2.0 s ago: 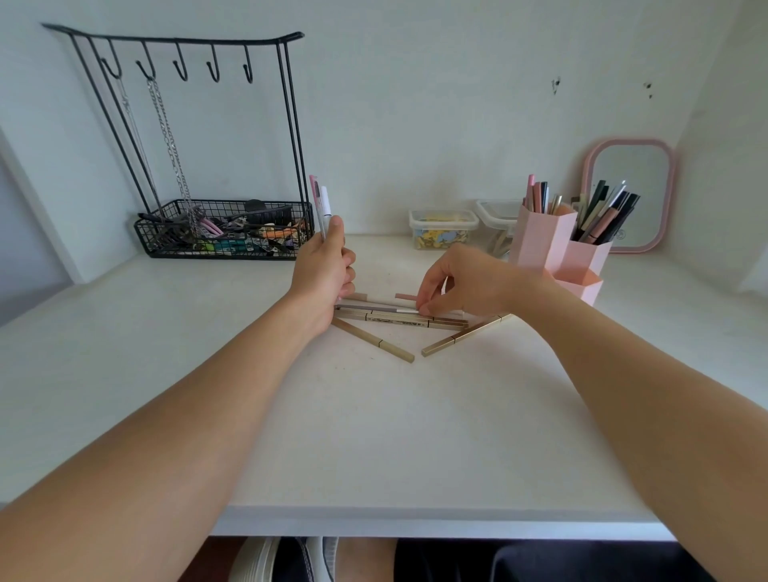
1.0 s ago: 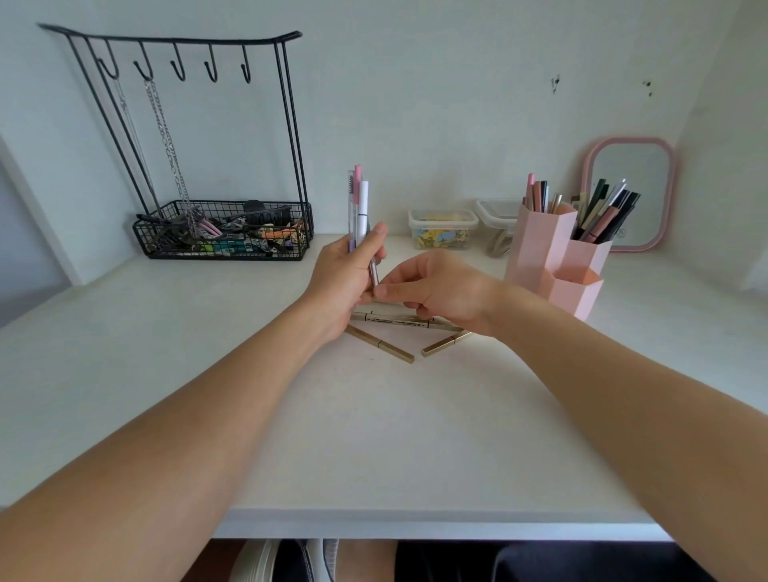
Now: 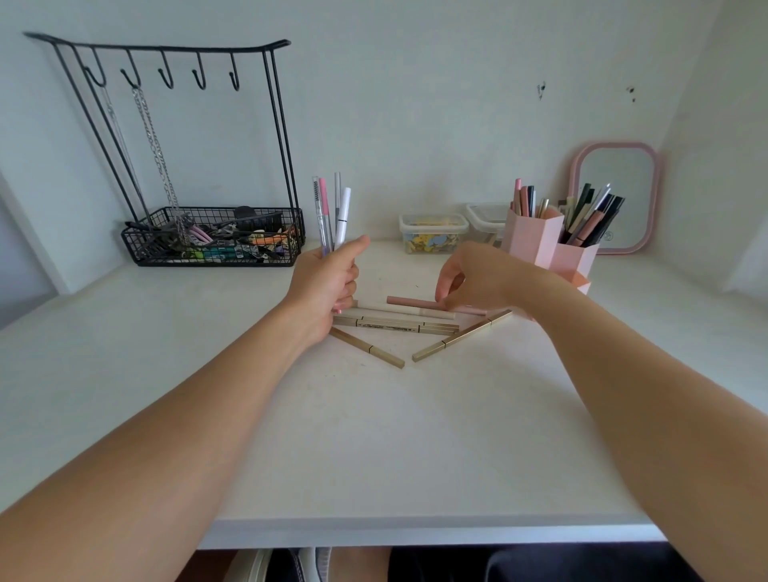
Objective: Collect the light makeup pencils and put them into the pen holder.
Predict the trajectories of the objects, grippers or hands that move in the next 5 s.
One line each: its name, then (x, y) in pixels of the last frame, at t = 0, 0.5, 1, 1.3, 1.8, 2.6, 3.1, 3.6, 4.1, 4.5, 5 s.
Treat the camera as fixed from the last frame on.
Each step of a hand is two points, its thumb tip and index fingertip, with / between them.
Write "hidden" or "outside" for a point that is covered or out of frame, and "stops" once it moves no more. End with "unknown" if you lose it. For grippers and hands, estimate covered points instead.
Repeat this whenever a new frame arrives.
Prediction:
bunch of light makeup pencils: (332, 240) (329, 241) (339, 242) (361, 243) (329, 239) (328, 242) (354, 242) (323, 240) (320, 239) (313, 237) (351, 242)
dusty pink makeup pencil: (437, 306) (432, 288) (399, 233) (382, 241) (332, 230) (332, 233) hidden hidden hidden hidden hidden
cream makeup pencil: (400, 310) (400, 310) (400, 310) (400, 310) (400, 310) (395, 251) (369, 238) (322, 235) (325, 227) (321, 223) (365, 232)
gold makeup pencil with lettering: (392, 324) (392, 324) (392, 324) (392, 324) (392, 324) (392, 324) (392, 324) (392, 324) (392, 322) (406, 294) (368, 244)
left hand: (368, 241)/(343, 262) (358, 229)/(340, 263) (397, 240)/(363, 258) (417, 284)/(391, 270) (359, 222)/(344, 256) (375, 226)/(349, 258) (387, 240)/(380, 256) (342, 240)/(351, 249) (347, 227)/(334, 256) (349, 226)/(335, 253) (396, 244)/(383, 256)
right hand: (443, 300)/(436, 303) (438, 284)/(440, 292) (398, 243)/(393, 253) (380, 257)/(377, 261) (406, 287)/(414, 289) (413, 274)/(416, 283) (373, 275)/(373, 273) (409, 316)/(412, 315) (412, 325)/(413, 323) (423, 303)/(428, 304) (376, 279)/(370, 271)

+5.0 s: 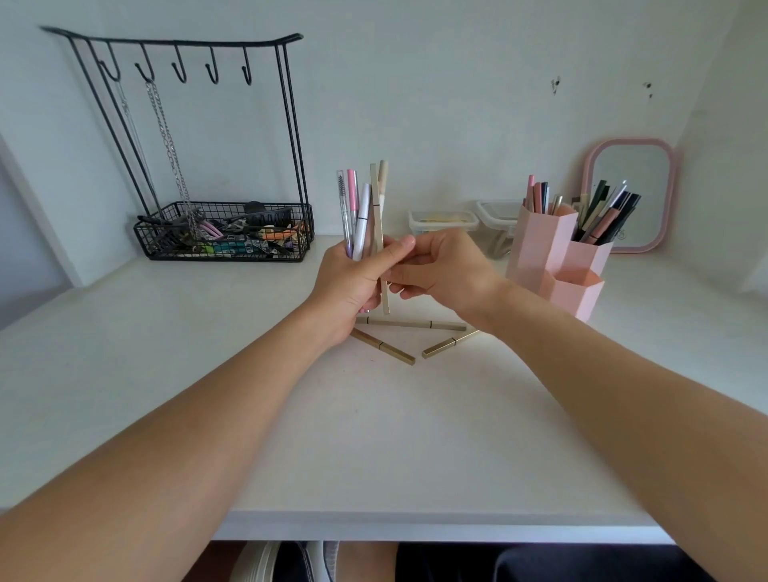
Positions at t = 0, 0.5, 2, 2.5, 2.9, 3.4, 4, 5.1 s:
bunch of light makeup pencils: (362, 238) (333, 232) (355, 240) (350, 239) (357, 244) (370, 250) (363, 246) (352, 241)
cream makeup pencil: (379, 226) (343, 215) hidden hidden hidden hidden hidden hidden
gold makeup pencil with lettering: (379, 240) (344, 225) hidden hidden hidden hidden hidden hidden
gold makeup pencil: (403, 323) (403, 323) (369, 243) (362, 239) (368, 246) hidden hidden hidden
shiny gold makeup pencil: (460, 338) (460, 338) (460, 338) (460, 338) (467, 309) (412, 249) (375, 246) hidden
gold makeup pencil: (376, 342) (376, 342) (376, 342) (376, 342) (376, 342) (376, 342) (376, 342) (410, 228)
left hand: (408, 240)/(393, 252) (368, 223)/(362, 249) (405, 239)/(388, 255) (383, 225)/(370, 260) (394, 231)/(378, 266) (408, 246)/(419, 257) (404, 251)/(396, 266) (402, 235)/(395, 250)
right hand: (387, 275)/(381, 266) (408, 316)/(415, 311) (378, 289)/(383, 282) (449, 341)/(432, 319) (444, 312)/(444, 307) (414, 235)/(420, 237) (397, 247)/(416, 265) (400, 255)/(408, 269)

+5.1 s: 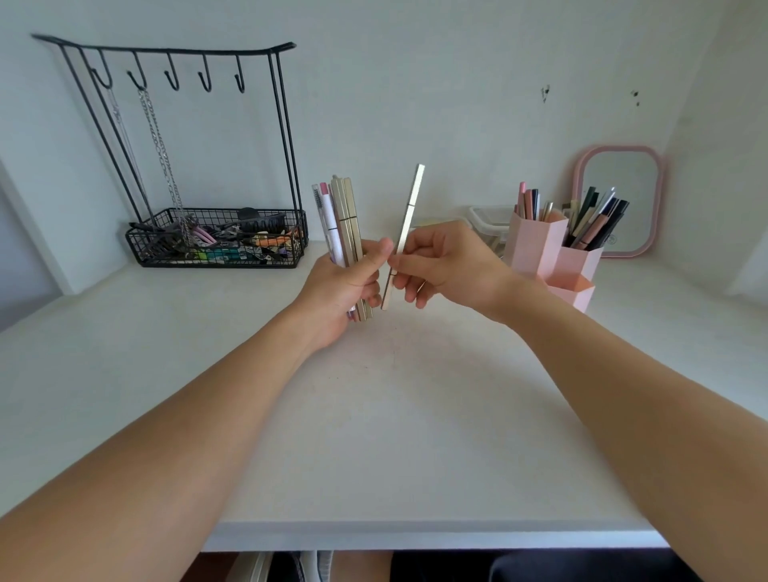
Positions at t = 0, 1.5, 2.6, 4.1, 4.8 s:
bunch of light makeup pencils: (346, 248) (432, 245) (525, 274) (479, 251) (476, 254)
pink hexagonal pen holder: (548, 266) (548, 266) (454, 281) (434, 285) (431, 281)
left hand: (395, 242)/(388, 257) (441, 320)/(438, 300) (458, 274)/(431, 244) (425, 263)/(423, 244) (415, 267)/(405, 245)
right hand: (393, 262)/(402, 275) (394, 227)/(397, 267) (495, 254)/(492, 264) (453, 237)/(477, 209) (434, 226)/(498, 212)

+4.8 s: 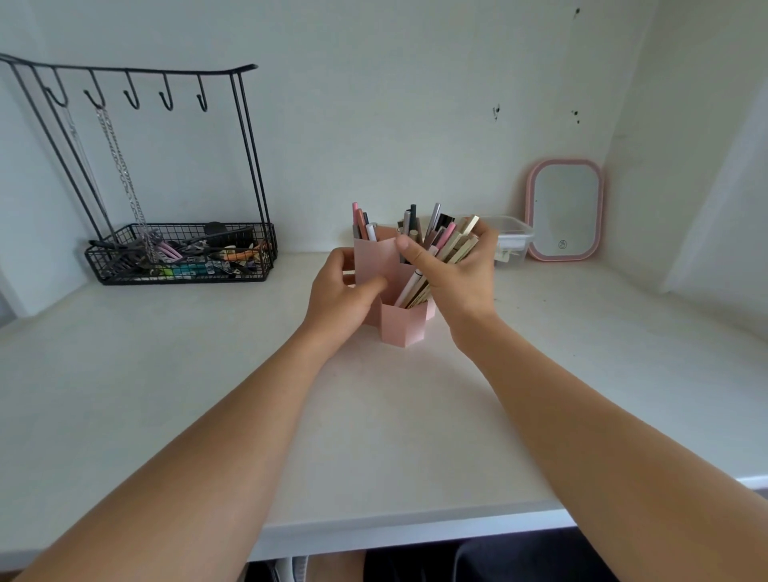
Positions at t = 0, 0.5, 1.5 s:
bunch of light makeup pencils: (436, 264) (403, 255) (338, 217)
pink hexagonal pen holder: (394, 290) (366, 280) (310, 234)
left hand: (380, 277)/(370, 256) (353, 262)/(340, 249) (292, 272)/(298, 263)
right hand: (394, 240)/(454, 224) (364, 316)/(389, 275) (297, 255)/(337, 242)

